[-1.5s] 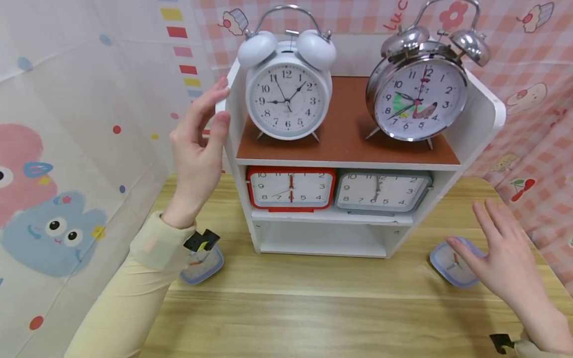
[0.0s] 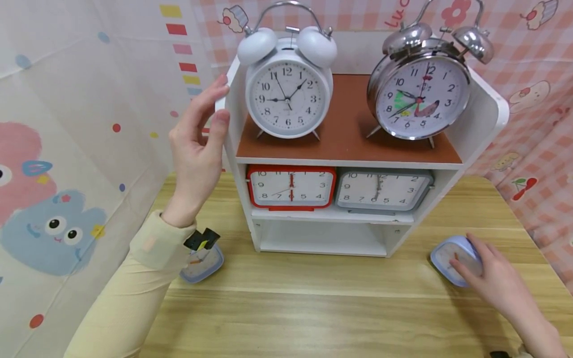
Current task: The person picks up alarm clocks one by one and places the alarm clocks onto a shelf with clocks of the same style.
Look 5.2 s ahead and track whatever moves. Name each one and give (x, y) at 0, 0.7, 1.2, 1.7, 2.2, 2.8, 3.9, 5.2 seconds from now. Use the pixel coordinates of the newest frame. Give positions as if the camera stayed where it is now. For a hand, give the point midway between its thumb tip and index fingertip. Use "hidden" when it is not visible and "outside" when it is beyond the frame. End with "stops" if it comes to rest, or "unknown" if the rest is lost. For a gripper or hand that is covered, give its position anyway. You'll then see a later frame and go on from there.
small light blue square alarm clock: (457, 261) (455, 262) (451, 263) (446, 265) (438, 267) (397, 268) (345, 267) (306, 254)
right hand: (449, 244) (451, 246) (445, 248) (440, 250) (432, 255) (388, 258) (338, 261) (298, 249)

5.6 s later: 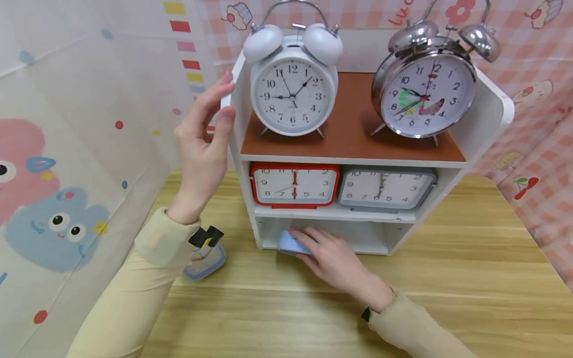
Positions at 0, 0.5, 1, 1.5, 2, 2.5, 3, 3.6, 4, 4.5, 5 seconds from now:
small light blue square alarm clock: (298, 243) (292, 239) (291, 237) (291, 236) (292, 236) (291, 236) (290, 235) (287, 234) stops
right hand: (291, 240) (286, 237) (285, 234) (287, 233) (294, 230) (295, 227) (295, 226) (291, 225) (290, 225) (289, 225) (282, 244)

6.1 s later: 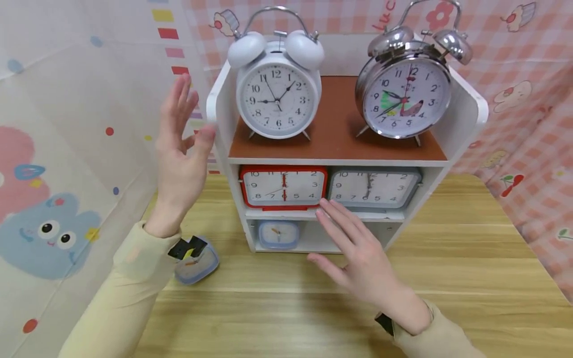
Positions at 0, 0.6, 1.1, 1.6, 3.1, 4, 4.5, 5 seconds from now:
small light blue square alarm clock: (195, 261) (195, 261) (195, 261) (195, 261) (194, 260) (214, 262) (241, 269) (271, 269)
left hand: (205, 104) (200, 158) (205, 191) (208, 214) (198, 246) (217, 252) (245, 259) (274, 261)
right hand: (311, 230) (373, 202) (442, 161) (464, 130) (451, 123) stops

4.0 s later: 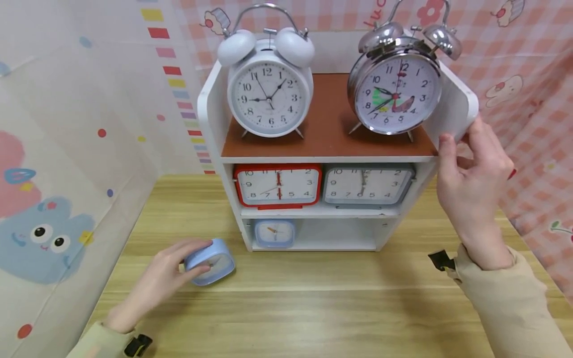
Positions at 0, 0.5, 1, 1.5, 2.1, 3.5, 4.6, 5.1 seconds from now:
small light blue square alarm clock: (209, 263) (238, 268) (267, 268) (293, 270) (325, 267) (353, 244) (349, 235) (350, 235)
left hand: (213, 252) (241, 259) (270, 260) (296, 261) (327, 258) (353, 237) (351, 228) (350, 229)

